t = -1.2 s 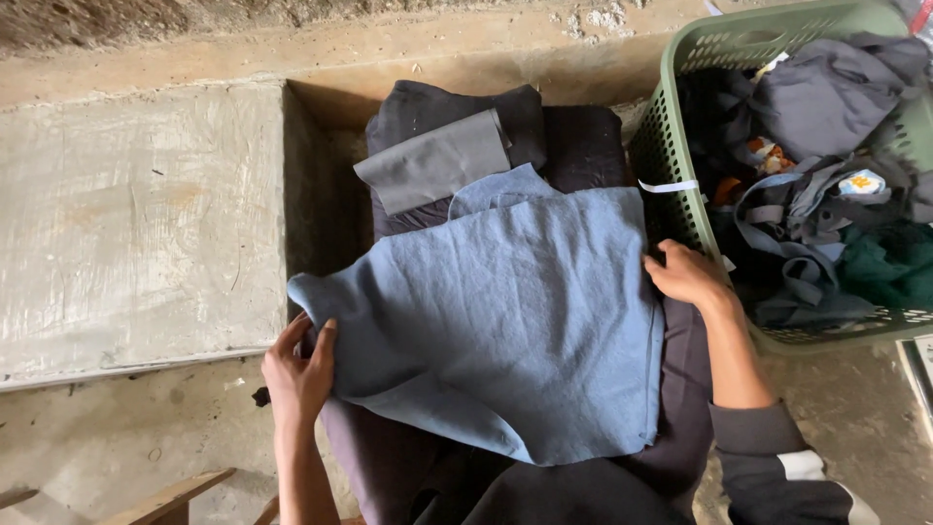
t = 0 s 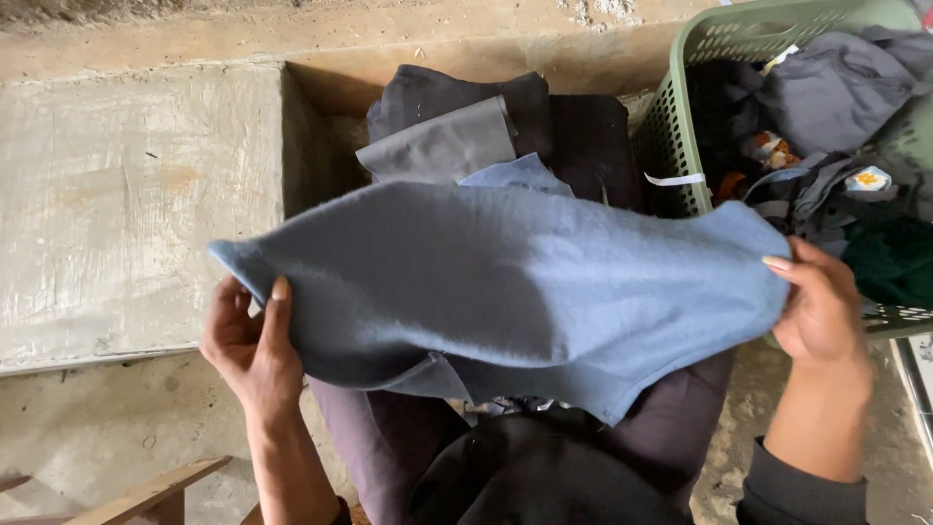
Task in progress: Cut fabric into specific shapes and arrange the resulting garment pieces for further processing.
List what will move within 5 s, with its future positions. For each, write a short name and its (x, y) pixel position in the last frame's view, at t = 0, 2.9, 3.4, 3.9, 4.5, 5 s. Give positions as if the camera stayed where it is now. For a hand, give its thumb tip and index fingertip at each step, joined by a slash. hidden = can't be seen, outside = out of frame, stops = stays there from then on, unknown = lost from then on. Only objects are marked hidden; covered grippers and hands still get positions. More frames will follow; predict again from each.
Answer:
large blue fabric panel: (510, 292) (666, 366) (632, 319) (613, 377) (506, 258) (507, 268)
left hand: (281, 283)/(264, 260) (449, 379)/(435, 405) (407, 359)/(423, 361) (415, 364)/(430, 372) (383, 272)/(384, 280) (418, 272)/(381, 243)

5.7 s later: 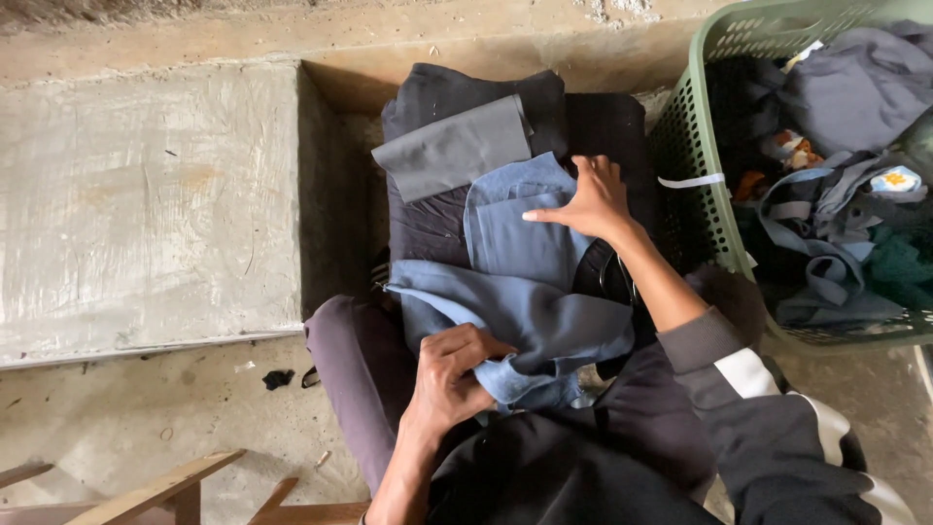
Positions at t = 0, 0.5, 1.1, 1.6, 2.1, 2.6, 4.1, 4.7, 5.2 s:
large blue fabric panel: (510, 328) (510, 330) (525, 337) (529, 383) (634, 287) (553, 254) (533, 386) (584, 335) (579, 460)
stack of small blue fabric pieces: (519, 226) (521, 225) (518, 235) (600, 277) (773, 477) (865, 484) (620, 344) hidden hidden
left hand: (518, 360)/(516, 360) (513, 354)/(512, 359) (516, 355)/(512, 358) (503, 409)/(506, 388) (579, 229)/(528, 228) (499, 212)/(463, 184) (545, 358)/(522, 298) (339, 330)/(329, 328) (311, 464)/(302, 446)
right hand: (528, 218)/(577, 162) (521, 227)/(553, 187) (517, 226)/(532, 207) (621, 290)/(641, 271) (642, 495)/(637, 499) (877, 454)/(820, 474) (641, 341)/(604, 313) unknown

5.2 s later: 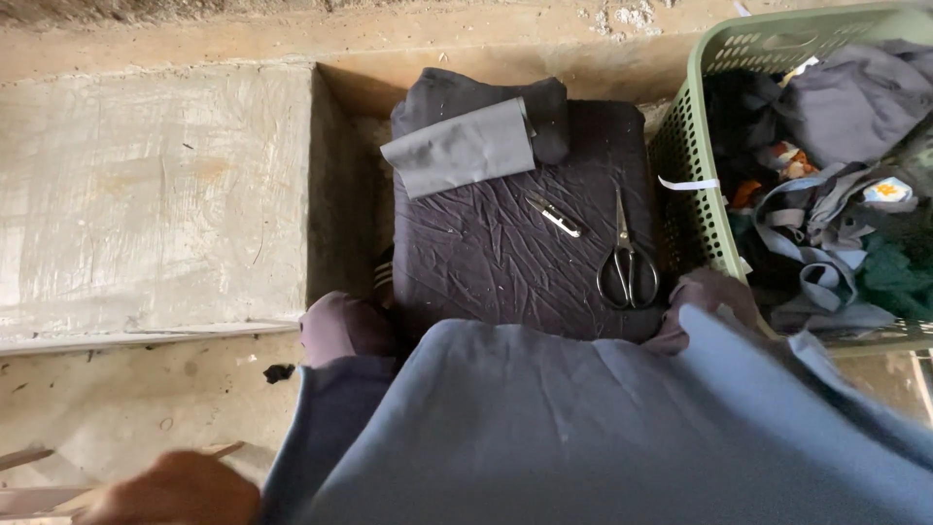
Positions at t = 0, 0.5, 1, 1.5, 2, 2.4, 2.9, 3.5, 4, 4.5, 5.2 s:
large blue fabric panel: (569, 430) (552, 363) (505, 293) (468, 285) (468, 285) (468, 285) (468, 285) (473, 280) (479, 276) (476, 281) (480, 292)
stack of small blue fabric pieces: hidden hidden (643, 244) (648, 260) (535, 290) (526, 296) (528, 288) stops
left hand: (320, 421)/(312, 405) (400, 249)/(388, 253) (426, 195)/(408, 203) (477, 231)/(458, 202) (560, 357)/(539, 360) (534, 367)/(528, 380) (534, 373)/(511, 400) (444, 304)/(426, 306) (401, 306)/(357, 289) (364, 319)/(329, 319) (379, 378)/(334, 393)

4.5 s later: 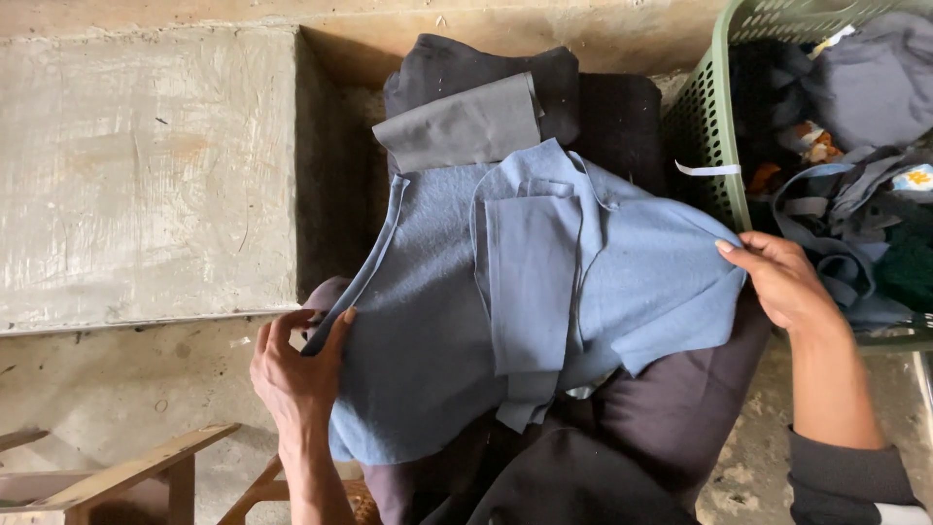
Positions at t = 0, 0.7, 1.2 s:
left hand: (353, 316)/(315, 315) (370, 378)/(323, 390) (342, 387)/(335, 419)
right hand: (717, 246)/(717, 252) (746, 243)/(727, 264) (745, 263)/(766, 278)

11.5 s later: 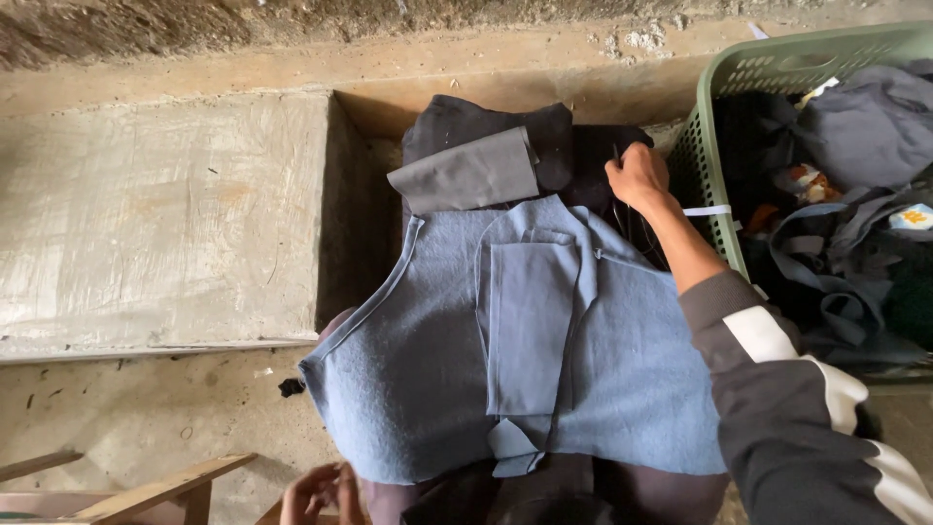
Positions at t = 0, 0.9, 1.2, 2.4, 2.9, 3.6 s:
blue fabric offcut: hidden (899, 332) (899, 332) (851, 341) (901, 337) outside
right hand: (611, 163)/(627, 183) (756, 259)/(787, 250) (803, 271)/(815, 272) (850, 358)/(872, 338) (926, 307)/(915, 313) outside

